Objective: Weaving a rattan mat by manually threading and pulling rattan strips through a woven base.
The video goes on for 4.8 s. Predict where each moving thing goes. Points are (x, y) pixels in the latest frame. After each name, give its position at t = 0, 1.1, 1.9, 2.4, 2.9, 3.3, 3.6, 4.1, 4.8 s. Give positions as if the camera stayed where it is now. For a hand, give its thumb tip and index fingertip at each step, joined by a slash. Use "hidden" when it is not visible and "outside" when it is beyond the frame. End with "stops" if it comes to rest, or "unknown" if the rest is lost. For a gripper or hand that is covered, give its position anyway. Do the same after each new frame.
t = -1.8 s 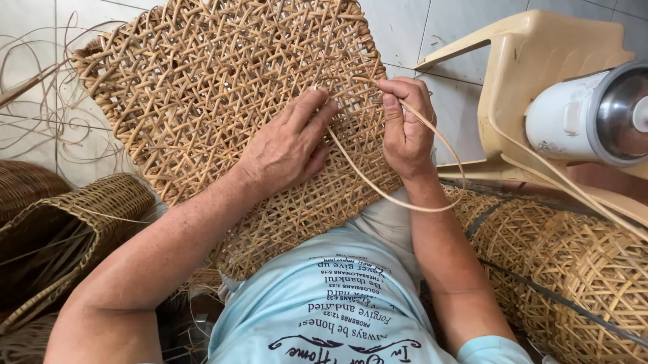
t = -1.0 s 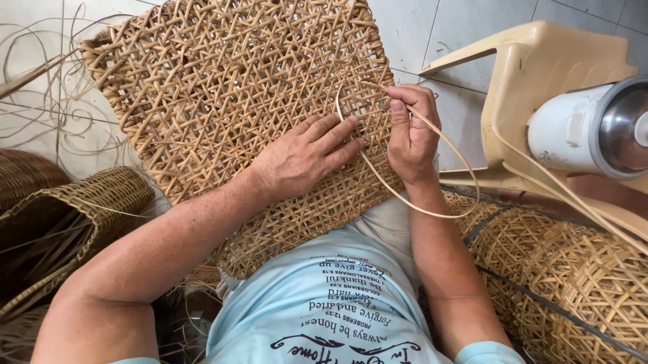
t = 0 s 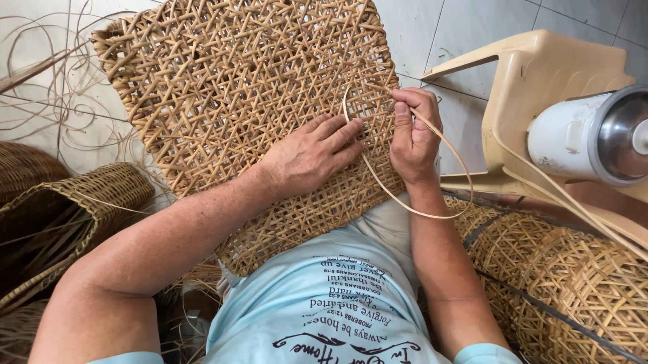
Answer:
thin rattan strip: (452, 217) (449, 217) (449, 216) (409, 219) (365, 234) (388, 226) (442, 219) (443, 216) (430, 226)
right hand: (402, 101)/(392, 93) (400, 101)/(391, 94) (399, 100)/(388, 93) (377, 84)/(361, 81) (360, 98)/(349, 103) (368, 81)/(356, 80) (379, 92)/(381, 80) (392, 91)/(385, 80) (388, 95)/(379, 80)

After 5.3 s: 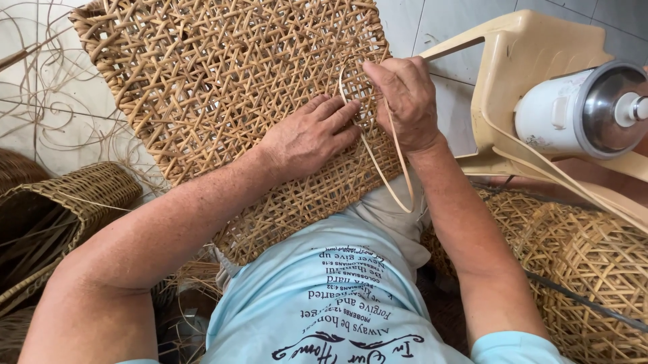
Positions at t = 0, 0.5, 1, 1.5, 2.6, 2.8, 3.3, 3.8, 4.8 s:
thin rattan strip: (410, 210) (409, 210) (393, 214) (386, 222) (377, 220) (377, 220) (423, 181) (433, 177) (418, 179)
right hand: (385, 78)/(365, 63) (379, 70)/(363, 56) (369, 79)/(350, 65) (357, 89)/(344, 76) (352, 91)/(343, 79) (351, 91)/(341, 81) (354, 70)/(347, 69) (360, 68)/(345, 58) (355, 64)/(356, 70)

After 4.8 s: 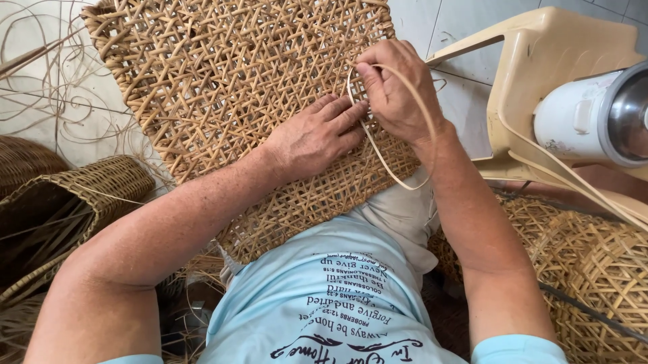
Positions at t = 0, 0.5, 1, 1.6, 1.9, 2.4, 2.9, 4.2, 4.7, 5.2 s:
thin rattan strip: (425, 182) (431, 173) (411, 176) (441, 162) (452, 157) (451, 155) (453, 156) (429, 166) (435, 160) (409, 113)
left hand: (345, 146)/(358, 130) (346, 145)/(362, 127) (346, 146)/(360, 129) (346, 145)/(360, 129) (345, 146)/(359, 129) (344, 145)/(359, 128) (343, 145)/(361, 128) (309, 65)/(316, 48) (314, 44)/(303, 46) outside/(257, 6)
right hand: (363, 64)/(364, 69) (369, 55)/(371, 61) (366, 58)/(367, 65) (369, 59)/(369, 64) (375, 62)/(371, 66) (371, 64)/(367, 68) (370, 65)/(367, 68) (364, 72)/(363, 75) (356, 66)/(361, 70) (355, 76)/(359, 72)

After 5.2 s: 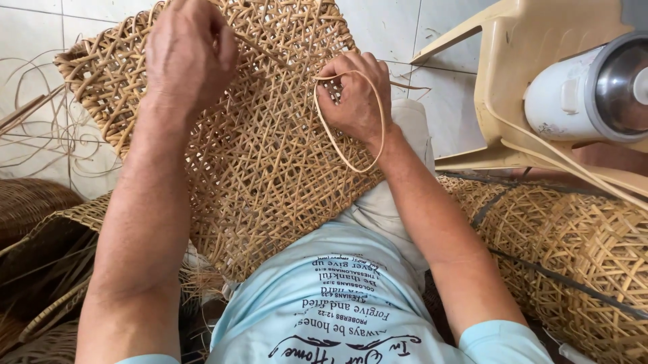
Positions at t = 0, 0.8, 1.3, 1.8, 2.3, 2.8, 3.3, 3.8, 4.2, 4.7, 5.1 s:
thin rattan strip: (381, 111) (294, 68) (294, 68) (264, 66) (262, 65) (254, 58) (239, 54) (241, 44) (235, 58) (246, 64) (246, 62)
left hand: (215, 28)/(218, 33) outside (281, 63)/(258, 54) (211, 50)/(202, 61) (217, 51)/(211, 58) (221, 50)/(220, 51) (182, 10)/outside (235, 40)/(222, 45) (239, 57)/(224, 44) (279, 59)/(265, 67) (276, 60)/(259, 68)
right hand: (323, 83)/(326, 79) (321, 74)/(327, 79) (320, 78)/(328, 82) (317, 77)/(323, 83) (318, 83)/(324, 83) (320, 76)/(329, 86) (314, 81)/(327, 91) (310, 81)/(328, 91) (312, 79)/(327, 89) (317, 70)/(334, 69) (352, 63)/(353, 61)

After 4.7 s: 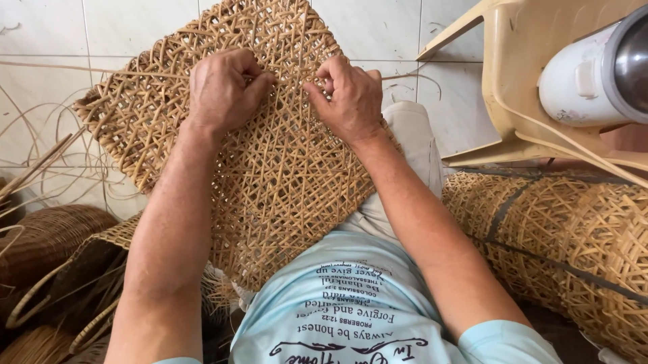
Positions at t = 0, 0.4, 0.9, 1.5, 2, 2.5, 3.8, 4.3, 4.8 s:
right hand: (307, 77)/(322, 75) (336, 67)/(336, 66) (347, 77)/(355, 39) (348, 80)/(359, 49) (348, 82)/(358, 51) stops

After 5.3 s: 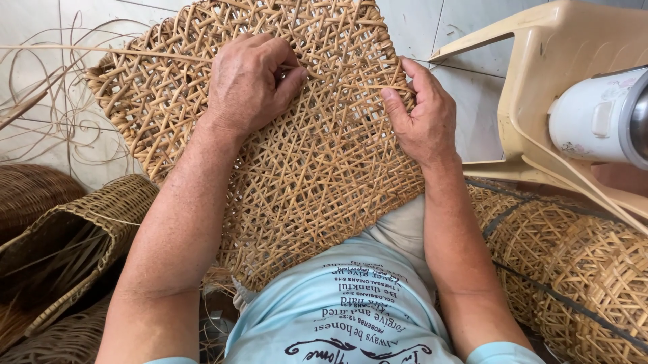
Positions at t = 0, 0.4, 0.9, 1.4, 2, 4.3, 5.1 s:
thin rattan strip: (258, 67) (258, 66) (258, 66) (258, 66) (258, 68) (191, 15) (470, 146)
left hand: (302, 69)/(288, 72) (302, 68)/(289, 72) (302, 68)/(288, 72) (302, 67)/(288, 72) (302, 68)/(290, 69) (54, 34)/(41, 29) (314, 53)/(313, 65)
right hand: (385, 90)/(402, 59) (386, 89)/(401, 59) (385, 89)/(402, 60) (385, 90)/(401, 59) (385, 89)/(403, 60) (366, 77)/(354, 77) (359, 64)/(350, 48)

